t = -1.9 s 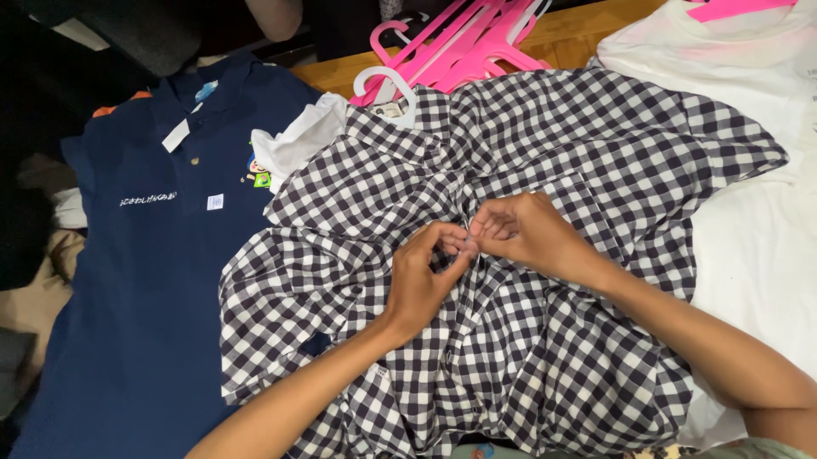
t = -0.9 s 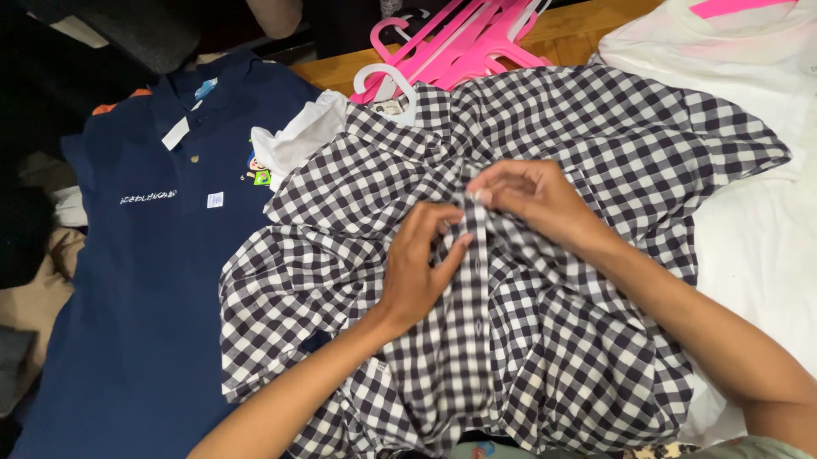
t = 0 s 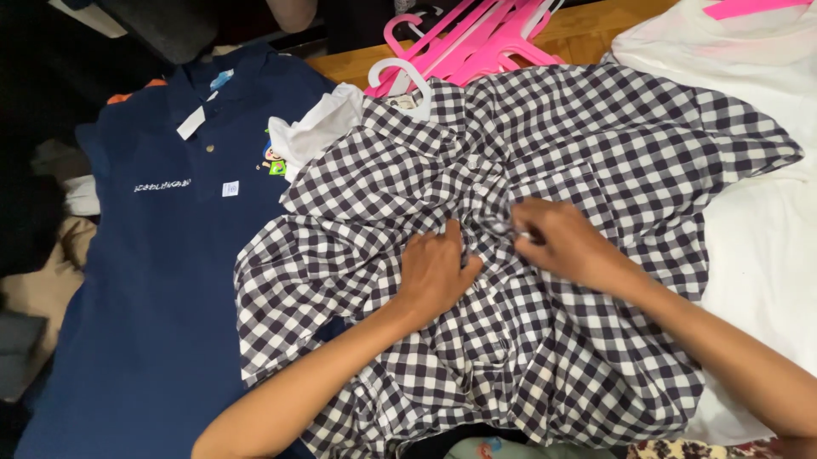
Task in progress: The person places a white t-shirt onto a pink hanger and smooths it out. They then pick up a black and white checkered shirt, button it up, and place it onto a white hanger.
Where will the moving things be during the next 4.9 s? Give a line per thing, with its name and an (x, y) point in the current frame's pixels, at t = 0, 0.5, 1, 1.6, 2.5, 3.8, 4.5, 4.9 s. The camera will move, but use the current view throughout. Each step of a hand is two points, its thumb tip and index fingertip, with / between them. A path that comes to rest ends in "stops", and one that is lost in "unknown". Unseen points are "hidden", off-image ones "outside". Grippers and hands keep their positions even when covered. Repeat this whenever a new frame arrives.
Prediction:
left hand: (478, 265)/(457, 250) (476, 260)/(465, 270) (473, 256)/(470, 263) (486, 259)/(484, 256) (486, 258)/(488, 255) (482, 251)/(484, 244) (514, 295)/(494, 276) (496, 282)/(492, 261)
right hand: (520, 252)/(533, 247) (510, 246)/(492, 227) (499, 250)/(506, 232) (501, 249)/(500, 244) (498, 254)/(499, 244) (503, 253)/(499, 245) (532, 238)/(521, 173) (536, 229)/(551, 202)

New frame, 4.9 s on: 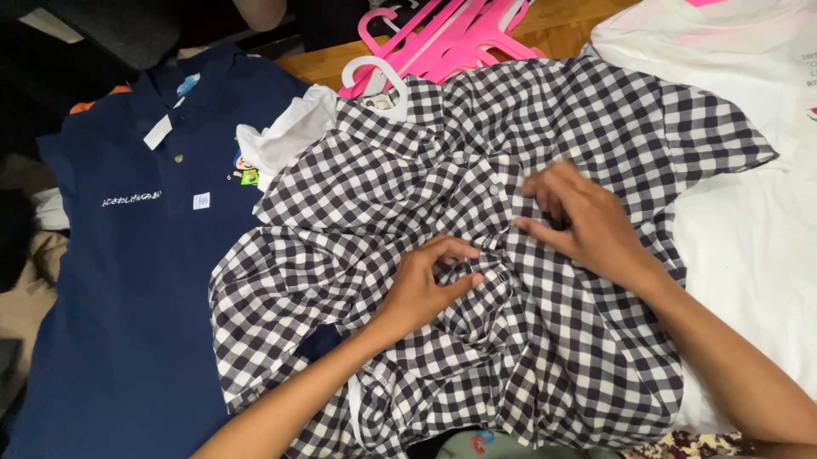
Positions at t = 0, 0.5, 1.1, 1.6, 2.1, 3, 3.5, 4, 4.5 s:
left hand: (480, 284)/(475, 262) (472, 267)/(448, 281) (475, 266)/(467, 257) (477, 268)/(470, 266) (485, 279)/(480, 277) (474, 268)/(479, 263) (484, 274)/(485, 267) (489, 282)/(484, 274) (491, 281)/(482, 276)
right hand: (518, 229)/(532, 201) (528, 252)/(504, 247) (521, 234)/(514, 227) (499, 258)/(498, 246) (491, 273)/(490, 260) (490, 269)/(489, 266) (488, 266)/(490, 271) (485, 272)/(489, 268) (487, 272)/(489, 274)

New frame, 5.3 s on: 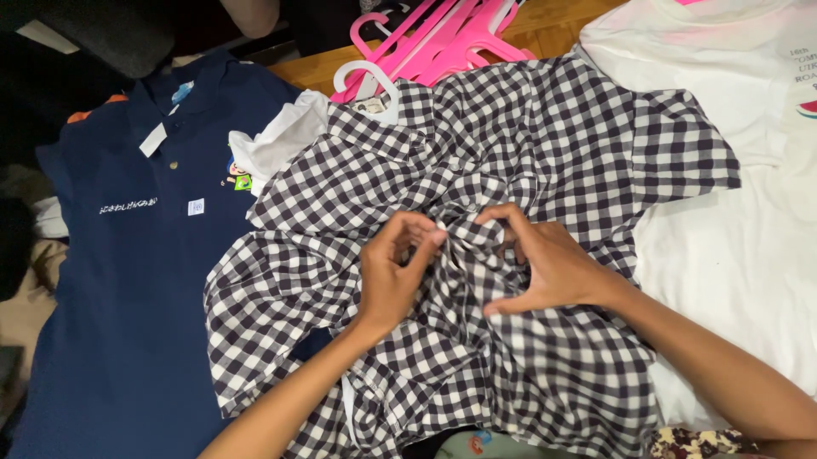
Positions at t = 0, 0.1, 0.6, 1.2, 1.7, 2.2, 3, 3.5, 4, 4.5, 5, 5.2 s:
left hand: (441, 237)/(434, 229) (432, 228)/(424, 222) (497, 295)/(477, 282) (474, 290)/(466, 290) (428, 275)/(413, 272) (446, 254)/(448, 264) (480, 282)/(479, 276) (465, 270)/(473, 267) (470, 268)/(476, 258) (469, 272)/(463, 267) (459, 264)/(463, 253) (471, 274)/(463, 257)
right hand: (486, 305)/(484, 228) (493, 285)/(489, 220) (531, 211)/(526, 214) (512, 225)/(526, 207) (523, 217)/(514, 225) (513, 224)/(513, 210) (488, 275)/(487, 275) (481, 271)/(484, 273) (480, 272)/(486, 272) stops

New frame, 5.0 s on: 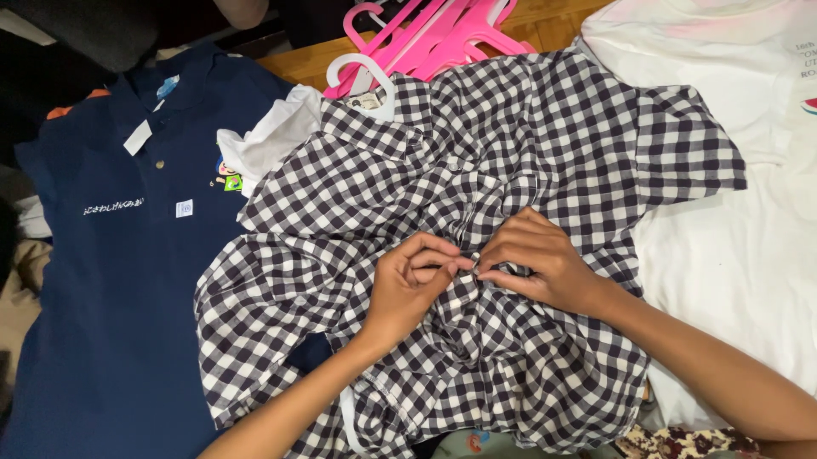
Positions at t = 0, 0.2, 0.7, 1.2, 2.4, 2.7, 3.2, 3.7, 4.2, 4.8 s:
left hand: (457, 268)/(461, 256) (470, 277)/(461, 260) (479, 293)/(470, 268) (478, 287)/(478, 269) (398, 219)/(402, 222) (419, 227)/(419, 230) (406, 226)/(427, 236) (458, 282)/(471, 235) (473, 304)/(483, 250) (453, 303)/(467, 255)
right hand: (478, 275)/(480, 275) (476, 281)/(480, 280) (480, 284)/(482, 284) (484, 280)/(488, 283) (489, 249)/(482, 228) (476, 284)/(480, 284) (516, 277)/(518, 269) (543, 235)/(557, 238) (592, 199)/(574, 199) (504, 309)/(500, 204)

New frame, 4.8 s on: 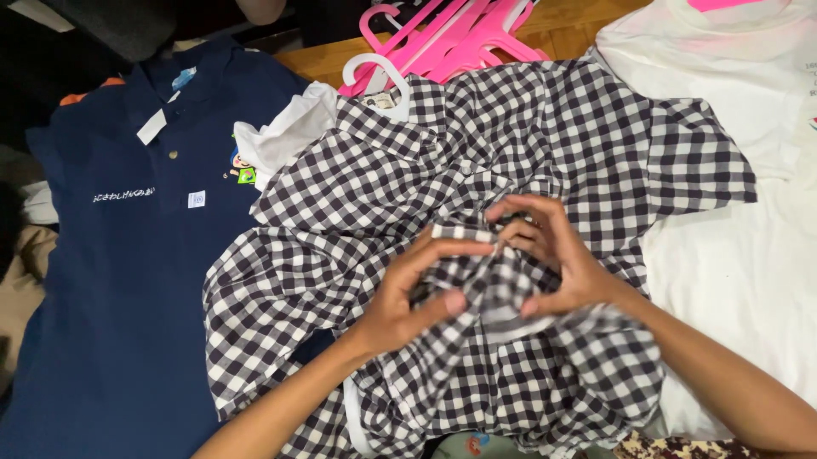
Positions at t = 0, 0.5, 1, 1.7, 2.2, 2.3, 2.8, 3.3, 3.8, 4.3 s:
black and white checkered shirt: (475, 227) (477, 236) (476, 242) (479, 240) (478, 233) (469, 227) (474, 227) (475, 216) (465, 215) (451, 302)
white plastic hanger: (392, 80) (392, 80) (392, 80) (392, 80) (392, 80) (392, 80) (392, 80) (392, 80) (392, 80) (438, 156)
left hand: (468, 302)/(483, 255) (461, 426)/(524, 359) (495, 334)/(475, 358) (439, 385)/(475, 375) (370, 221)/(350, 200) (354, 193)/(295, 176) (314, 188)/(294, 210) (419, 295)/(433, 264) (402, 245)/(419, 233) (477, 414)/(462, 411)
right hand: (515, 311)/(515, 207) (567, 211)/(565, 223) (585, 186)/(566, 194) (625, 157)/(609, 146) (562, 194)/(559, 169) (546, 245)/(509, 207) (514, 340)/(494, 329) (542, 248)/(513, 236) (526, 303)/(513, 223) (564, 342)/(517, 344)

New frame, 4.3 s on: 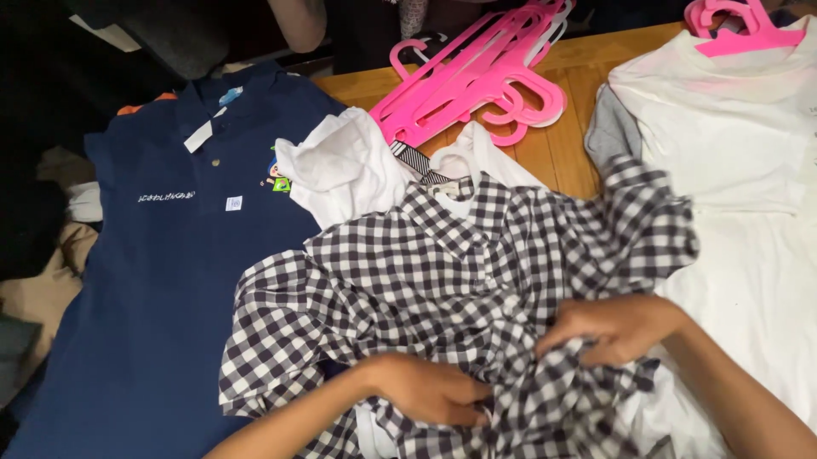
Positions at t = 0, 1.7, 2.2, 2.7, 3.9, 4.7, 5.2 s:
black and white checkered shirt: (466, 312) outside outside (764, 89) outside outside outside
white plastic hanger: (460, 176) outside outside outside outside stops
left hand: (487, 420)/(472, 420) (807, 143)/(786, 136) (726, 15)/(726, 3) (664, 15)/(662, 25) outside outside (742, 443)/(789, 442)

